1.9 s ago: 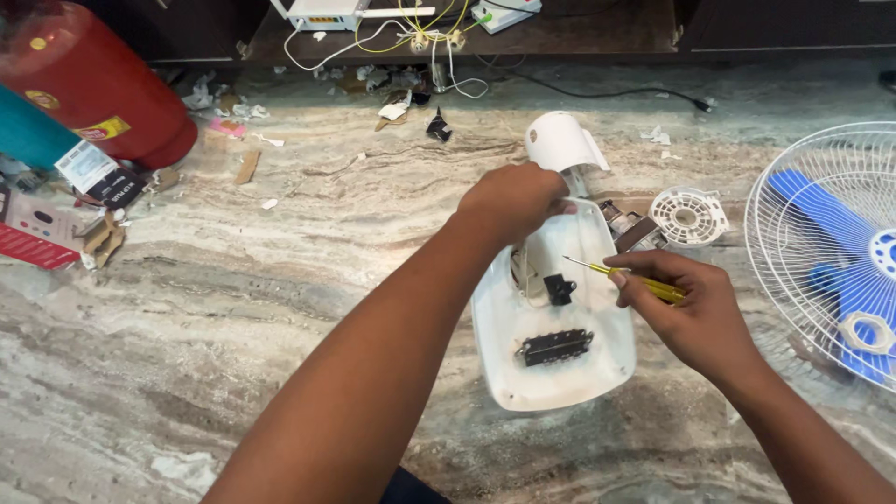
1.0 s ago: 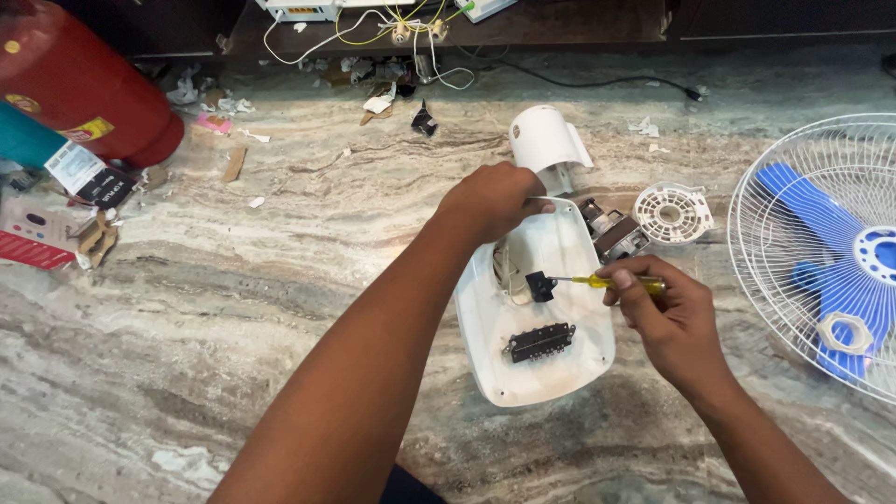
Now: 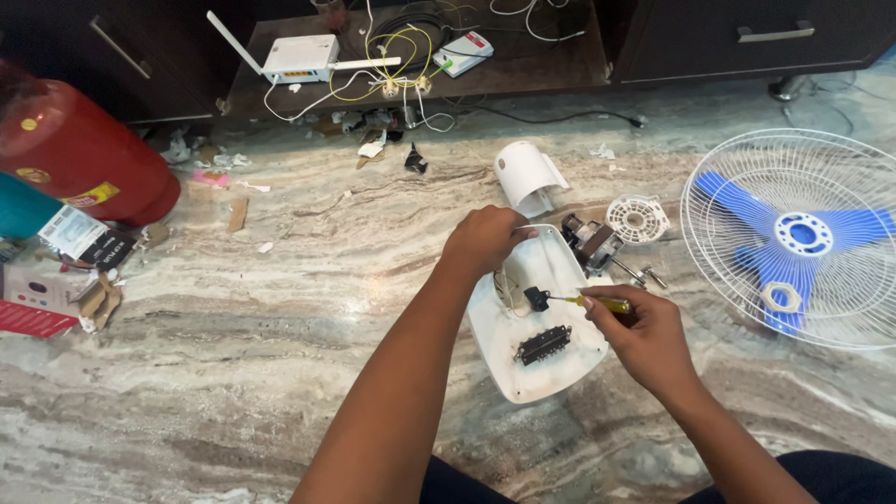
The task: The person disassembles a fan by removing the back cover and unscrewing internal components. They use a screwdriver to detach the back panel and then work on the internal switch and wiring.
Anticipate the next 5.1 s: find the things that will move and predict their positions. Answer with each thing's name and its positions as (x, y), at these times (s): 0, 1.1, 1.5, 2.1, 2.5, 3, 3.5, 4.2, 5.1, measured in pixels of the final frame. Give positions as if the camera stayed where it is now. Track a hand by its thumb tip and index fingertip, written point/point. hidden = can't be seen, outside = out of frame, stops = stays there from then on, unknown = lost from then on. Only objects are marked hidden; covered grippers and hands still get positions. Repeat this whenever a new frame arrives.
yellow-handled screwdriver: (591, 301) (572, 297) (563, 304) (552, 308) (651, 270) (697, 317) (694, 317) (575, 311) (536, 294)
right hand: (590, 306)/(585, 294) (549, 302)/(552, 285) (551, 305)/(548, 294) (553, 317)/(544, 296) (624, 266)/(623, 257) (672, 320)/(675, 324) (669, 324)/(674, 323) (540, 325)/(552, 295) (517, 303)/(518, 284)

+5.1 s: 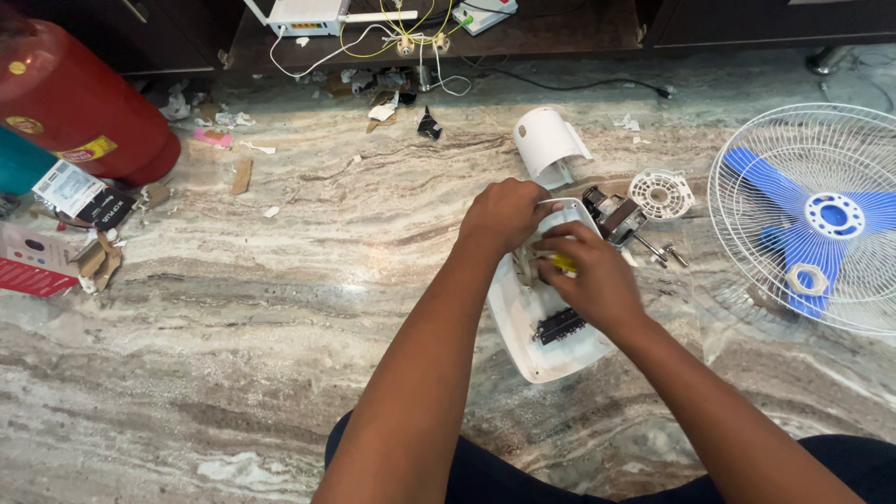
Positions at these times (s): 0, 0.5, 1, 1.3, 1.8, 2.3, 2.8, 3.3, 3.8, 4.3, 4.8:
white plastic fan base: (546, 294) (527, 237) (497, 222) (500, 228) (500, 212) (503, 216) (501, 215) (499, 221) stops
yellow-handled screwdriver: (560, 262) (605, 237) (576, 209) (574, 224) (518, 271) (519, 273) (522, 281) (512, 279) (518, 282) (508, 277) (521, 283)
small black wired fan component: (542, 266) (502, 210) stops
left hand: (561, 207)/(541, 210) (533, 147)/(517, 129) (457, 231)/(454, 220) (450, 241)/(458, 228) (455, 233)/(459, 214) (457, 234)/(462, 217) stops
right hand: (540, 270)/(541, 251) (583, 231)/(593, 236) (554, 204)/(561, 206) (560, 206)/(555, 207) (517, 277)/(521, 263) (520, 276)/(525, 265) (503, 280)/(521, 278) (499, 282)/(509, 283) (512, 289)/(513, 279) stops

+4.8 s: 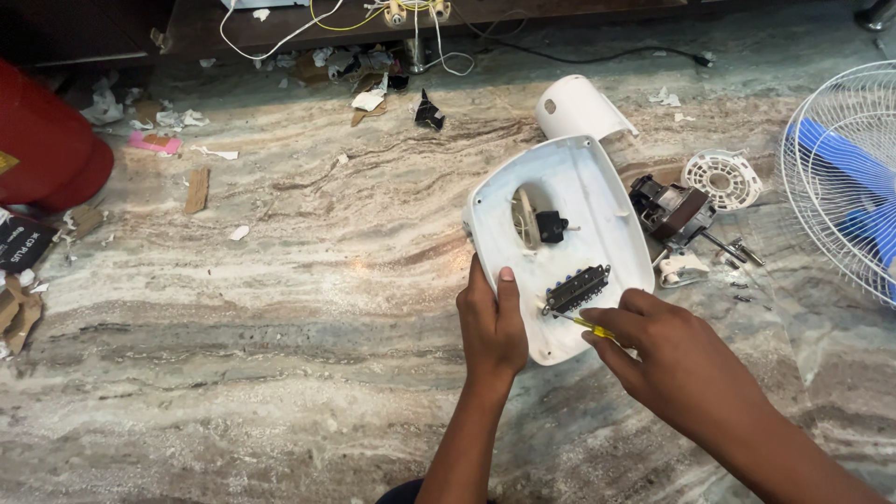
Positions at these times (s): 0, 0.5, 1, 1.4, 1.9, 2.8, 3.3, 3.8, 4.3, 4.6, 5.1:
yellow-handled screwdriver: (596, 329) (600, 329) (593, 328) (601, 326) (579, 324) (577, 322) (573, 324) (586, 336) (574, 321) (593, 335) (589, 330)
right hand: (587, 343)/(580, 316) (584, 336)/(588, 322) (581, 327)/(607, 352) (584, 334)/(589, 327) (586, 341)/(587, 328) (597, 342)/(582, 322) (587, 346)/(579, 325) (584, 348)/(579, 329) (582, 336)/(592, 337) (585, 346)/(580, 321) (592, 343)/(585, 324)

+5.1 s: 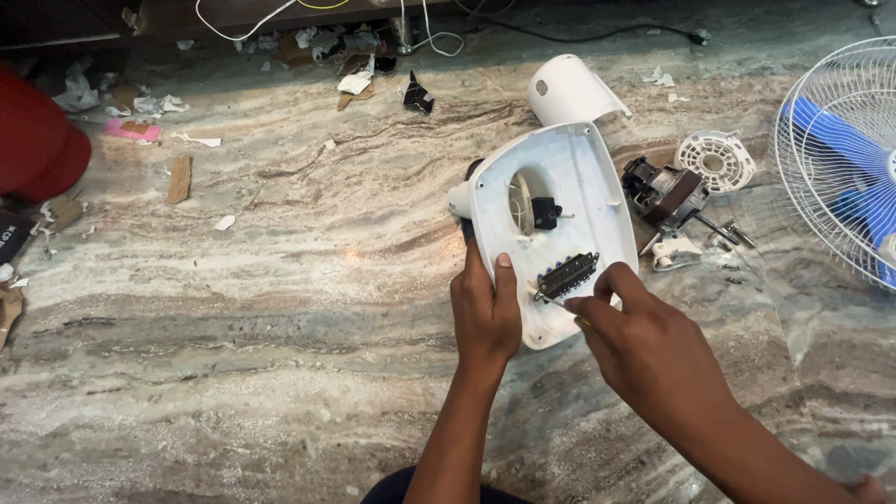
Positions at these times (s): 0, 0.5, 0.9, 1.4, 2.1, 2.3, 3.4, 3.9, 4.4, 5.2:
yellow-handled screwdriver: (580, 318) (582, 321) (569, 309) (585, 322) (571, 314) (573, 314) (589, 323) (598, 319) (638, 292) (607, 302)
right hand: (583, 330)/(575, 312) (585, 329)/(575, 313) (578, 326)/(582, 317) (571, 334)/(576, 311) (584, 329)/(576, 314) (580, 334)/(580, 315) (585, 333)/(591, 324) (593, 330)/(606, 316) (620, 300)/(624, 279) (606, 315)/(598, 294)

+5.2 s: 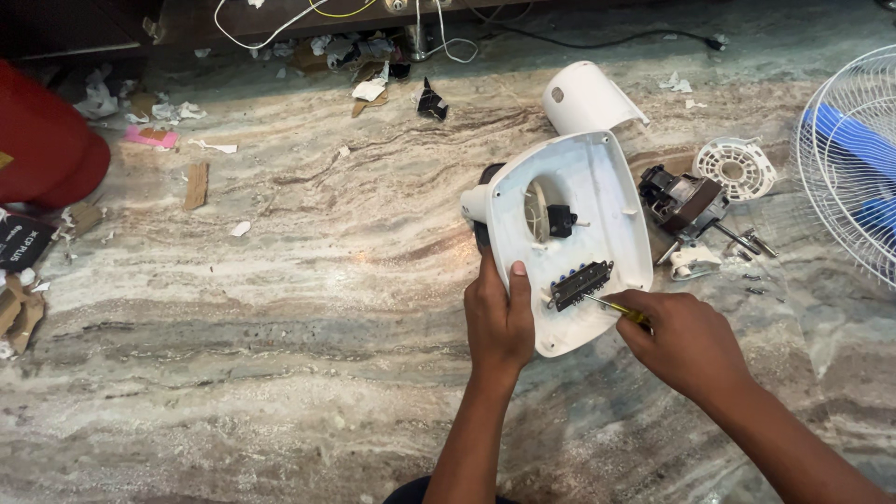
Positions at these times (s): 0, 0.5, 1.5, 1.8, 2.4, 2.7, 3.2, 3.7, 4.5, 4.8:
white plastic fan base: (564, 241) (566, 243) (543, 226) (545, 227) (518, 212) (514, 206) (504, 193) stops
yellow-handled screwdriver: (623, 311) (622, 320) (802, 282) (781, 314) (737, 284) (668, 256) (629, 256) (618, 246) (610, 246) (602, 241)
left hand: (518, 262)/(515, 238) (521, 262)/(520, 243) (488, 255)/(488, 235) (489, 254)/(488, 231) (459, 244)/(463, 229) (470, 250)/(471, 239) (507, 266)/(487, 238) (511, 264)/(487, 239) stops
right hand: (622, 324)/(613, 303) (616, 334)/(608, 314) (757, 291)/(759, 286) (753, 327)/(760, 320) (719, 291)/(712, 277) (640, 263)/(632, 237) (607, 265)/(600, 246) (611, 257)/(600, 229) (606, 260)/(590, 230) (610, 260)/(591, 229)

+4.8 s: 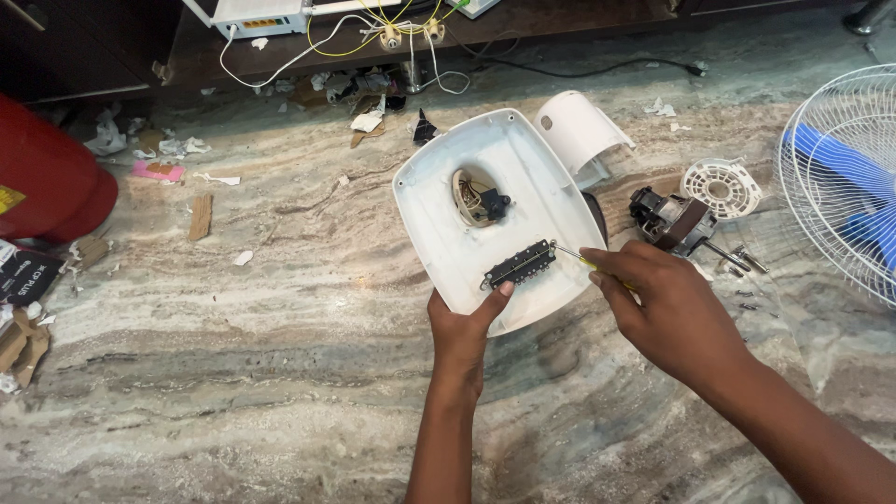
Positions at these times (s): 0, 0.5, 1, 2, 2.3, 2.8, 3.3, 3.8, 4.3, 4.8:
white plastic fan base: (500, 223) (500, 222) (509, 227) (514, 232) stops
left hand: (510, 286)/(482, 262) (513, 288)/(483, 263) (517, 290)/(487, 266) (518, 288)/(492, 272) stops
right hand: (602, 284)/(583, 255) (614, 282)/(582, 250) (629, 283)/(586, 257) (595, 284)/(610, 285) (605, 289)/(589, 267) (594, 293)/(594, 272) (595, 287)/(597, 275) (594, 278)/(602, 276) (593, 282)/(605, 283) (595, 285)/(604, 282)

